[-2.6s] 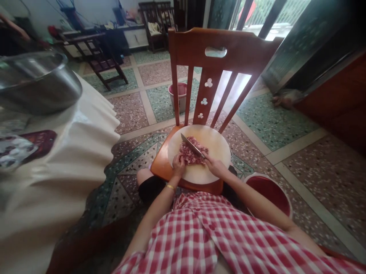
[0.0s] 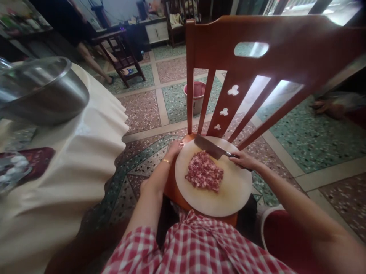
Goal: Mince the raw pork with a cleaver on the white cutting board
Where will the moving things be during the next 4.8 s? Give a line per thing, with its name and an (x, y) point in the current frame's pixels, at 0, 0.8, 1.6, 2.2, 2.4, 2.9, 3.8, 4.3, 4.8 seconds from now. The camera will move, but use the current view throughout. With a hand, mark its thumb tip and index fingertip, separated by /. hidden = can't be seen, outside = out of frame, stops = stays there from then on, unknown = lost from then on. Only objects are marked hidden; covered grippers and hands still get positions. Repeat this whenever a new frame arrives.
steel cleaver: (212, 148) (240, 157) (209, 171) (205, 158) (202, 172) (207, 175) (207, 174) (205, 162) (222, 150)
left hand: (183, 145)/(183, 144) (202, 172)/(207, 171) (189, 180)/(192, 178) (190, 181)/(193, 179) (190, 181)/(193, 179) (191, 181)/(194, 179) stops
right hand: (229, 158)/(228, 160) (262, 200)/(261, 180) (219, 193)/(218, 178) (220, 194)/(220, 176) (216, 195)/(214, 180) (221, 197)/(217, 182) (221, 199)/(216, 183) (223, 196)/(221, 179) (232, 191)/(233, 174)

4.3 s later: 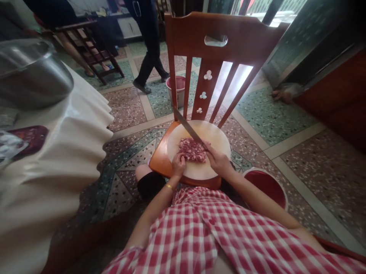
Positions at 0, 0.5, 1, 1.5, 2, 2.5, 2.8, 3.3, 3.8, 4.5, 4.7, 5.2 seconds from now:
steel cleaver: (192, 132) (203, 121) (199, 142) (206, 140) (206, 127) (218, 144) (224, 152) (204, 137) (195, 142) (199, 119) (199, 137) (196, 127)
left hand: (183, 157)/(186, 156) (183, 157)/(186, 156) (183, 157)/(186, 156) (183, 157)/(186, 156) (184, 157)/(186, 156) (180, 135)/(182, 132) (182, 131)/(184, 130) (190, 154)/(195, 151) (180, 155)/(183, 153) stops
right hand: (208, 155)/(205, 143) (213, 151)/(213, 139) (211, 156)/(209, 146) (215, 155)/(213, 145) (218, 151)/(217, 139) unknown

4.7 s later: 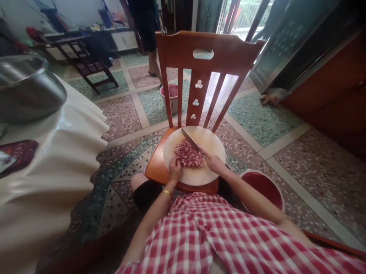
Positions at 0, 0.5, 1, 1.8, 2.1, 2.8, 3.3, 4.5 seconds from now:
steel cleaver: (193, 142) (189, 133) (192, 127) (183, 173) (188, 156) (193, 120) (192, 130) (186, 134)
left hand: (177, 161)/(180, 159) (178, 161)/(181, 159) (178, 161)/(180, 159) (166, 161)/(165, 158) (175, 144)/(172, 140) (176, 159)/(178, 156) stops
right hand: (203, 156)/(199, 147) (203, 155)/(201, 144) (204, 153)/(203, 141) (200, 186)/(196, 176) (202, 169)/(199, 159) (207, 152)/(205, 140) (204, 156)/(202, 144) (200, 159)/(198, 148)

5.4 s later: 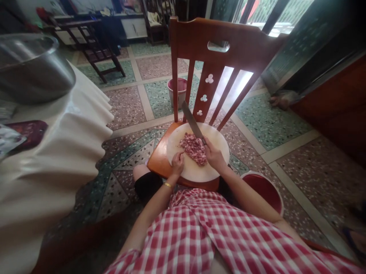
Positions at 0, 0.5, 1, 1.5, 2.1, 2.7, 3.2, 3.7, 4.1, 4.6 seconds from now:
steel cleaver: (194, 125) (193, 136) (194, 141) (194, 143) (196, 123) (195, 144) (195, 141) (191, 133) (189, 138) (189, 133)
right hand: (205, 149)/(204, 137) (205, 151)/(203, 141) (205, 156)/(202, 147) (206, 157)/(203, 148) (210, 152)/(208, 140) (206, 159)/(204, 150) (207, 158)/(204, 148) (205, 157)/(202, 145) (203, 159)/(199, 148) (202, 159)/(200, 147)

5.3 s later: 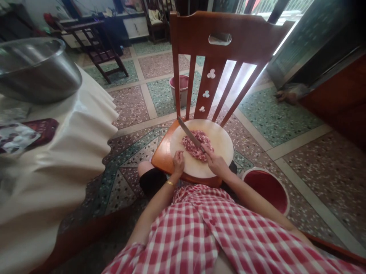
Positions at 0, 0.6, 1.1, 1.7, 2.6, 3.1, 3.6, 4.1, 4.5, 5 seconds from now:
steel cleaver: (193, 138) (193, 133) (193, 141) (197, 132) (206, 118) (209, 116) (204, 137) (204, 139) (208, 135) (209, 136)
right hand: (205, 155)/(201, 145) (204, 154)/(202, 144) (205, 157)/(202, 147) (210, 150)/(208, 139) (219, 145)/(218, 133) (220, 147)/(220, 135) (216, 151)/(214, 142) (216, 151)/(214, 143) (219, 149)/(217, 140) (219, 147)/(217, 140)

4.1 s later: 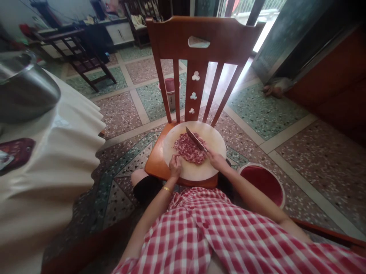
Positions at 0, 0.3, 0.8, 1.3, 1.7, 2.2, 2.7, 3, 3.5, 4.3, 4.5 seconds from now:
steel cleaver: (195, 140) (198, 136) (199, 136) (201, 129) (197, 130) (198, 116) (201, 115) (199, 128) (201, 119) (203, 132) (219, 137)
right hand: (208, 151)/(205, 143) (210, 148)/(208, 140) (210, 146)/(208, 139) (213, 144)/(211, 136) (209, 146)/(207, 136) (211, 142)/(210, 131) (211, 142)/(211, 131) (211, 144)/(209, 134) (214, 142)/(213, 131) (213, 146)/(210, 138) (232, 156)/(231, 149)

